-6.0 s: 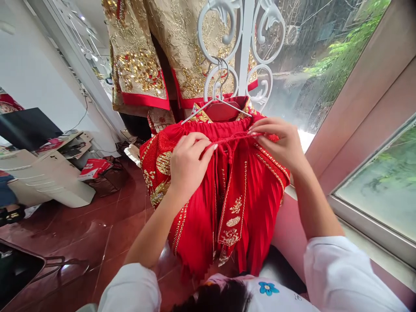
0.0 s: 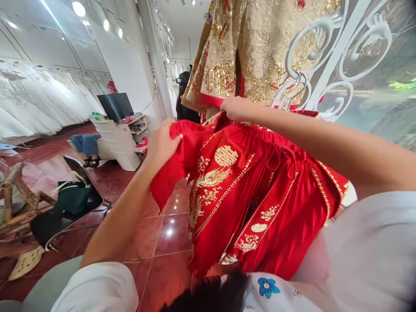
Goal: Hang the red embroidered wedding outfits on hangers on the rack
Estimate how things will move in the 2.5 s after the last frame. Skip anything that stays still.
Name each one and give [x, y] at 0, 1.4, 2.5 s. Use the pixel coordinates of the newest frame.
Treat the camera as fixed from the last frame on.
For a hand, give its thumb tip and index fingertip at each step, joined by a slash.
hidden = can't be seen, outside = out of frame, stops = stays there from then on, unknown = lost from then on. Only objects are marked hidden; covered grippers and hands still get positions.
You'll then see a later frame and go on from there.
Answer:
red jacket with gold embroidery: [182, 152] [179, 186] [184, 181]
red pleated embroidered skirt: [260, 195] hidden [269, 192]
left hand: [183, 133]/[179, 124] [209, 137]/[205, 143] [207, 110]/[218, 99]

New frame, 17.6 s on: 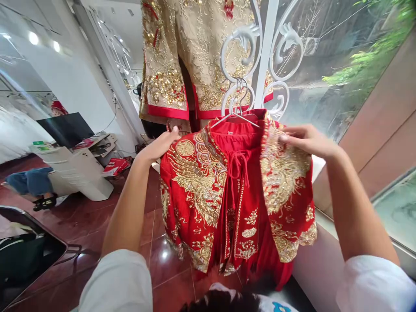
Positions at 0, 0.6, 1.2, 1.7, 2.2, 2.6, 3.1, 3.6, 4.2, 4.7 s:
red jacket with gold embroidery: [234, 191] [233, 191] [223, 178] [223, 186] [238, 189] [243, 191] [244, 194] [238, 197] [234, 189] [231, 183]
left hand: [180, 130]/[188, 149] [165, 170]/[171, 173] [214, 208]/[207, 205] [214, 219]/[213, 229] unknown
right hand: [278, 141]/[279, 142] [292, 151]/[289, 152] unknown

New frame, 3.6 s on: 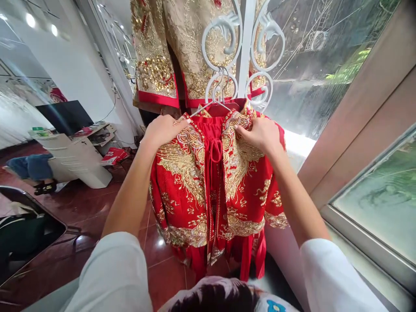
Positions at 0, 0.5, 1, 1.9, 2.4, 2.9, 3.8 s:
red jacket with gold embroidery: [216, 178] [212, 171] [213, 167] [216, 163] [216, 161] [216, 161] [211, 166]
left hand: [188, 122]/[176, 132] [197, 175]/[197, 183] [213, 174]/[214, 173] [204, 247]/[200, 249] [208, 240]/[209, 247] [219, 240]/[224, 241] [215, 238]/[208, 231]
right hand: [236, 127]/[250, 129] [227, 182]/[233, 192] [214, 182]/[217, 185] [237, 248]/[235, 241] [227, 247]/[232, 247] [225, 244]/[232, 247] [218, 239]/[228, 237]

